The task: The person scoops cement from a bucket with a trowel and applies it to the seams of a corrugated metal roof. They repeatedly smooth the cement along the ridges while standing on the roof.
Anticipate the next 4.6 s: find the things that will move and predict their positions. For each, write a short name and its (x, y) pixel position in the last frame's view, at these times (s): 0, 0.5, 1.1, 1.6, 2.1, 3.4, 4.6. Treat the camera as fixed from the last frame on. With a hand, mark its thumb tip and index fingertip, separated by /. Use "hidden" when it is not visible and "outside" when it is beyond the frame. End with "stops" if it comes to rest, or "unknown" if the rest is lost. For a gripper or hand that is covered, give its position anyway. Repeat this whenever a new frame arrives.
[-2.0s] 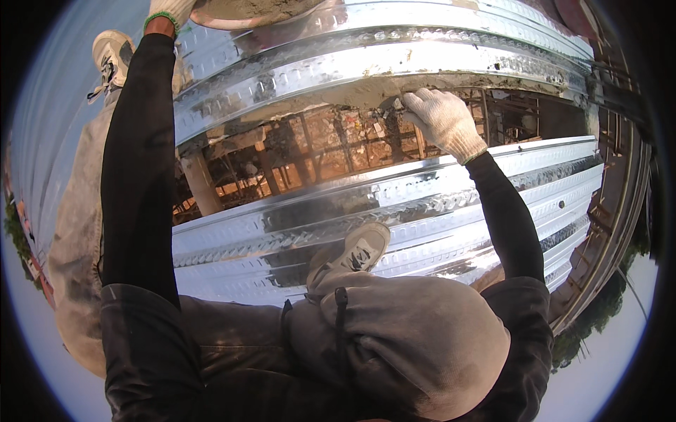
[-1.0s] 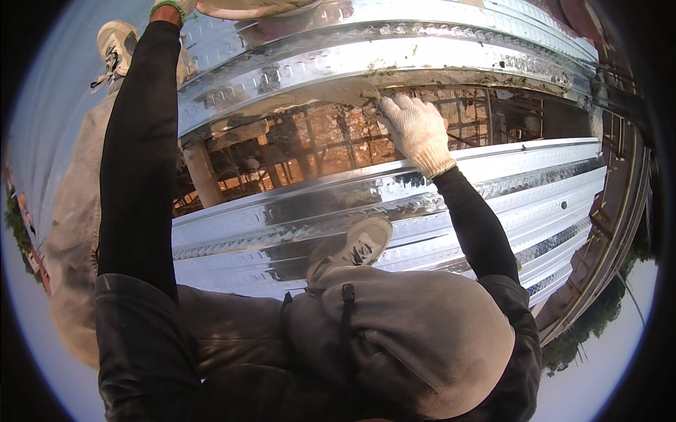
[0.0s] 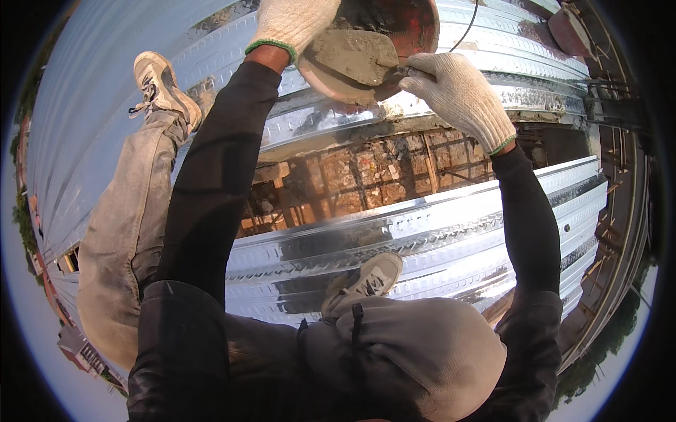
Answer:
pointed trowel with wooden handle: (364, 59) (352, 236) (359, 167) (394, 142) (393, 153) (384, 152) (524, 137)
right hand: (406, 82)/(409, 72) (404, 247)/(395, 224) (397, 189)/(400, 180) (424, 170)/(424, 156) (414, 182)/(420, 176) (387, 178)/(395, 182) (517, 151)/(510, 159)

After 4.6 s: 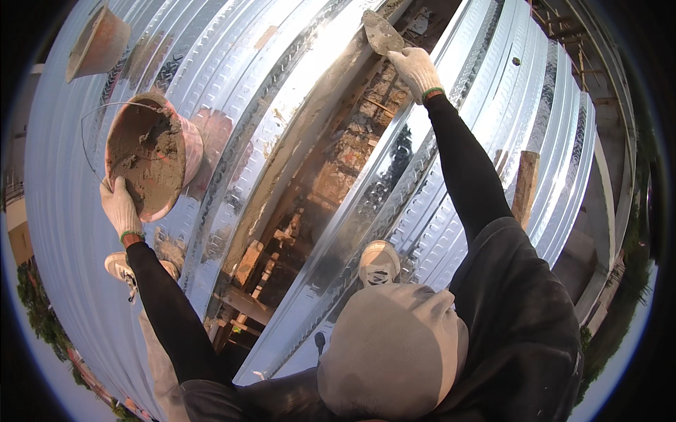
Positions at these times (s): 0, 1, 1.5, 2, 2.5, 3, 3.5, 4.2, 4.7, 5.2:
pointed trowel with wooden handle: (384, 37) (330, 71) (358, 66) (310, 137) (264, 232) (270, 242) (258, 228) (291, 176) (362, 72) (473, 83)
pinkish-red cement bucket with wire handle: (152, 155) (151, 154) (150, 156) (148, 158) (148, 161) (172, 158) (179, 165) (176, 177) (167, 169) (145, 156)
left hand: (119, 178)/(116, 174) (118, 175)/(115, 172) (118, 176)/(114, 172) (117, 179)/(112, 175) (116, 182)/(113, 179) (123, 174)/(118, 171) (128, 173)/(122, 167) (129, 178)/(122, 170) (124, 179)/(117, 170) (106, 173)/(101, 162)
right hand: (391, 54)/(397, 65) (362, 87)/(368, 80) (360, 83)/(349, 92) (311, 165)/(300, 171) (271, 263)/(269, 271) (301, 244)/(301, 234) (286, 224)/(289, 214) (316, 182)/(324, 169) (387, 76)/(396, 86) (466, 110)/(460, 112)

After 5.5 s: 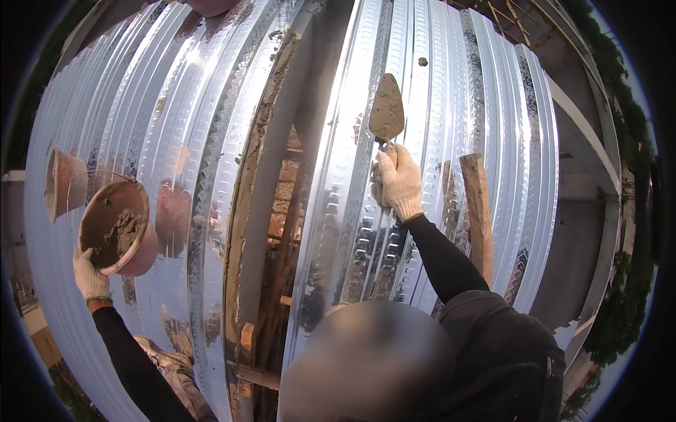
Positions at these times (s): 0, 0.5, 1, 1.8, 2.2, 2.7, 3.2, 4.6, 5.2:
pointed trowel with wooden handle: (387, 116) (388, 115) (378, 121) (384, 124) (392, 140) (388, 153) (391, 147) (416, 24) (414, 25)
pinkish-red cement bucket with wire handle: (118, 227) (147, 102) (128, 86) (183, 56) (172, 78) (172, 80) (168, 94) (163, 105) (156, 119)
left hand: (85, 248)/(81, 236) (103, 114)/(107, 103) (89, 75)/(88, 73) (145, 48)/(140, 39) (141, 72)/(145, 61) (142, 75)/(146, 66) (147, 89)/(151, 82) (134, 102)/(151, 99) (140, 107)/(145, 114)
right hand: (383, 155)/(387, 152) (387, 160)/(391, 152) (376, 166)/(383, 154) (383, 167)/(390, 156) (389, 180)/(398, 168) (384, 191)/(394, 177) (387, 187)/(397, 175) (405, 44)/(419, 54) (406, 46)/(410, 53)

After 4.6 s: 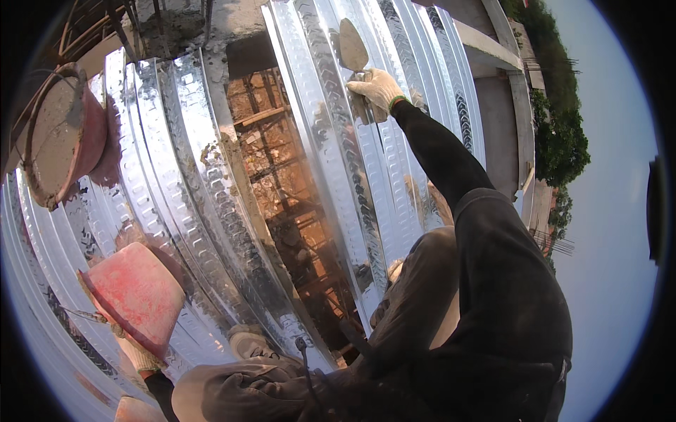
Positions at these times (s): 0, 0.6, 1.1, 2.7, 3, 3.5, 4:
pinkish-red cement bucket with wire handle: (132, 299) (135, 311) (114, 295) (140, 265) (139, 263) (137, 267) (135, 272)
left hand: (113, 330)/(113, 303) (116, 322)/(119, 316) (92, 328)/(85, 318) (128, 319)/(117, 311) (128, 315)/(118, 306) (126, 318)/(112, 309) (123, 323)/(113, 316)
right hand: (349, 85)/(359, 86) (349, 88)/(351, 89) (339, 89)/(351, 85) (202, 57)/(203, 49) (202, 47)/(204, 43) (181, 25)/(185, 29) (198, 72)/(199, 69)

